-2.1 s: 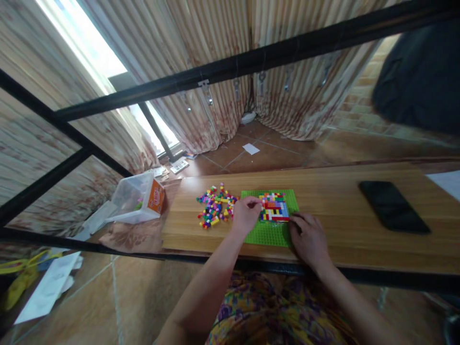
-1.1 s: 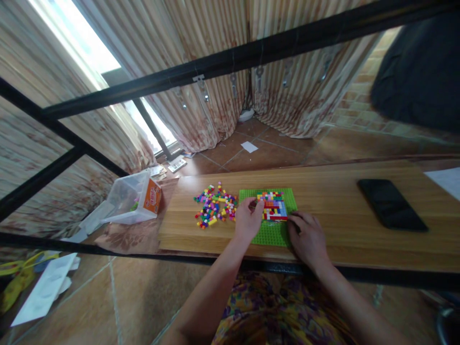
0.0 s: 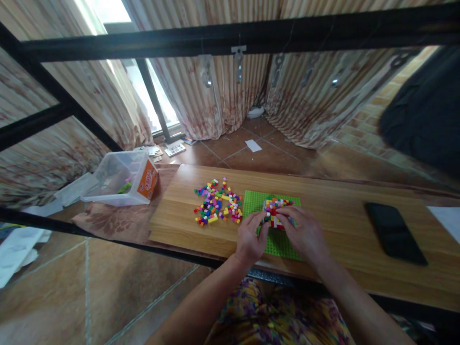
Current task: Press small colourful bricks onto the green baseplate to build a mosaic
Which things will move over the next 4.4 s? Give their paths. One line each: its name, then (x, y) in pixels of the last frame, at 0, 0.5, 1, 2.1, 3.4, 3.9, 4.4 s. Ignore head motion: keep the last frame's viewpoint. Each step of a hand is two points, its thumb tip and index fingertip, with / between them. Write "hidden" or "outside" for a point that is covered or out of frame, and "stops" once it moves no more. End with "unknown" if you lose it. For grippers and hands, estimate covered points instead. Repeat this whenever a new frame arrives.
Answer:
right hand: (277, 214)/(274, 214) (273, 214)/(267, 212) (272, 213)/(270, 214) (270, 211)/(272, 211) (308, 224)/(306, 224) (306, 233)/(299, 232) (306, 233)/(299, 232)

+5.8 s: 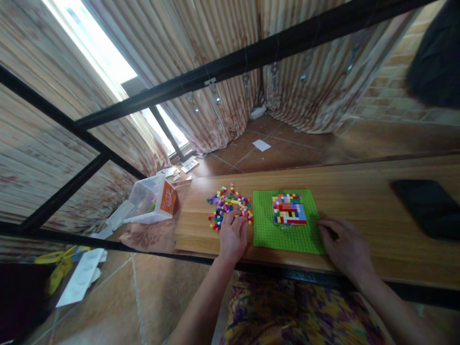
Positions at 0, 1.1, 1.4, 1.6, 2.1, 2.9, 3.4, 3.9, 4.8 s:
small yellow brick: hidden (293, 236) (291, 206) (286, 204) (285, 204) hidden hidden hidden hidden
left hand: (245, 222)/(249, 222) (295, 240)/(294, 240) (272, 227)/(274, 225) (271, 232)/(275, 230) (272, 233)/(278, 232) (273, 232)/(280, 233) (274, 233)/(280, 233) (274, 233)/(280, 234) (275, 236)/(275, 216)
right hand: (321, 227)/(317, 226) (298, 237)/(293, 239) (295, 209)/(290, 209) (289, 204)/(285, 206) (286, 203)/(286, 204) (288, 202)/(291, 200) stops

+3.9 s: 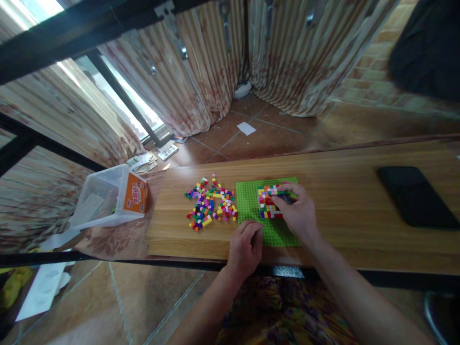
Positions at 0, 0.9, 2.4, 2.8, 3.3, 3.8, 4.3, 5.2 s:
small yellow brick: hidden hidden (267, 233) (272, 232) (275, 231) (290, 221) (291, 205) (275, 200)
left hand: (260, 232)/(267, 232) (261, 233)/(261, 211) (270, 234)/(267, 236) (272, 232)/(270, 237) (271, 233)/(279, 233) (251, 225)/(256, 225) stops
right hand: (274, 196)/(277, 191) (275, 196)/(276, 192) (272, 241)/(264, 233) (275, 240)/(267, 238) (276, 236)/(270, 233) (291, 225)/(286, 222) (292, 210)/(290, 207) (275, 200)/(279, 192)

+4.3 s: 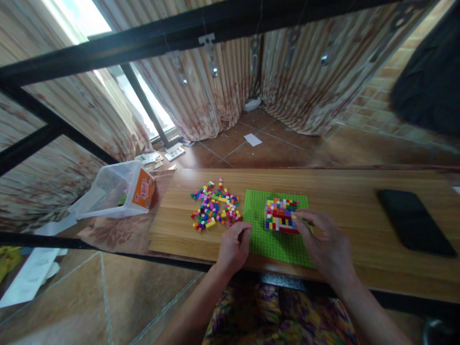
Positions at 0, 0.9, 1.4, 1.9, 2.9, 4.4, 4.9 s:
small yellow brick: (295, 215) (278, 209) hidden hidden hidden hidden hidden
left hand: (250, 231)/(255, 232) (250, 231)/(255, 232) (251, 231)/(256, 233) (235, 224)/(239, 220) (238, 224)/(238, 225) (245, 227)/(243, 220) (252, 230)/(250, 225)
right hand: (295, 220)/(293, 217) (279, 209)/(283, 202) (276, 208)/(281, 198) (285, 211)/(289, 199) (250, 231)/(241, 231) (250, 226)/(245, 228) (254, 231)/(251, 230)

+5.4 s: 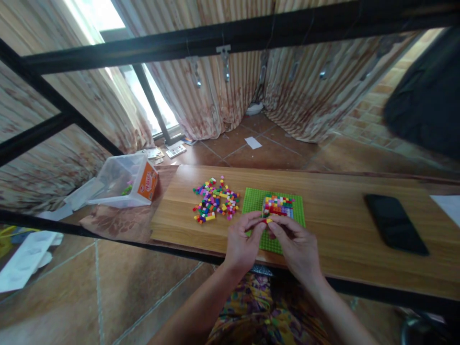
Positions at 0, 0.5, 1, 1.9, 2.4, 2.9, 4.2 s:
small red brick: (268, 219) (283, 208) (279, 207) hidden hidden hidden hidden
left hand: (264, 223)/(262, 215) (251, 227)/(255, 223) (251, 227)/(256, 225) (253, 228)/(258, 226) (252, 228)/(258, 226) (234, 228)/(239, 223) (276, 221)/(267, 198)
right hand: (271, 223)/(269, 222) (286, 210)/(281, 208) (281, 207)/(280, 205) (278, 205)/(284, 203) (285, 205)/(290, 200) (292, 222)/(290, 219) (286, 216)/(279, 210)

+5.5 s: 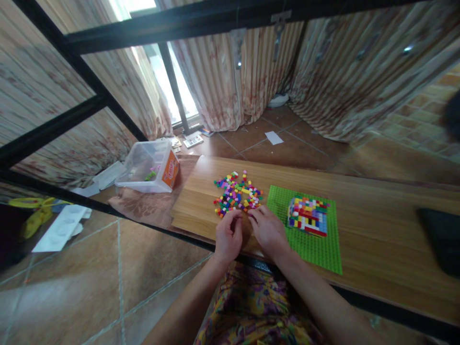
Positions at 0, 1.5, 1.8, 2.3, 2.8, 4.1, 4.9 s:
small magenta brick: hidden (258, 218) (261, 217) (262, 215) (268, 221) (320, 224) (312, 209)
left hand: (239, 219)/(244, 214) (245, 211)/(248, 212) (251, 211)/(254, 213) (261, 219)/(265, 219) (266, 222)/(268, 221) (288, 233)/(293, 227) (262, 224)/(266, 225)
right hand: (251, 217)/(247, 217) (263, 220)/(257, 220) (265, 220)/(259, 219) (267, 219)/(261, 216) (272, 222)/(269, 216) (320, 229)/(314, 223) (316, 209)/(312, 206)

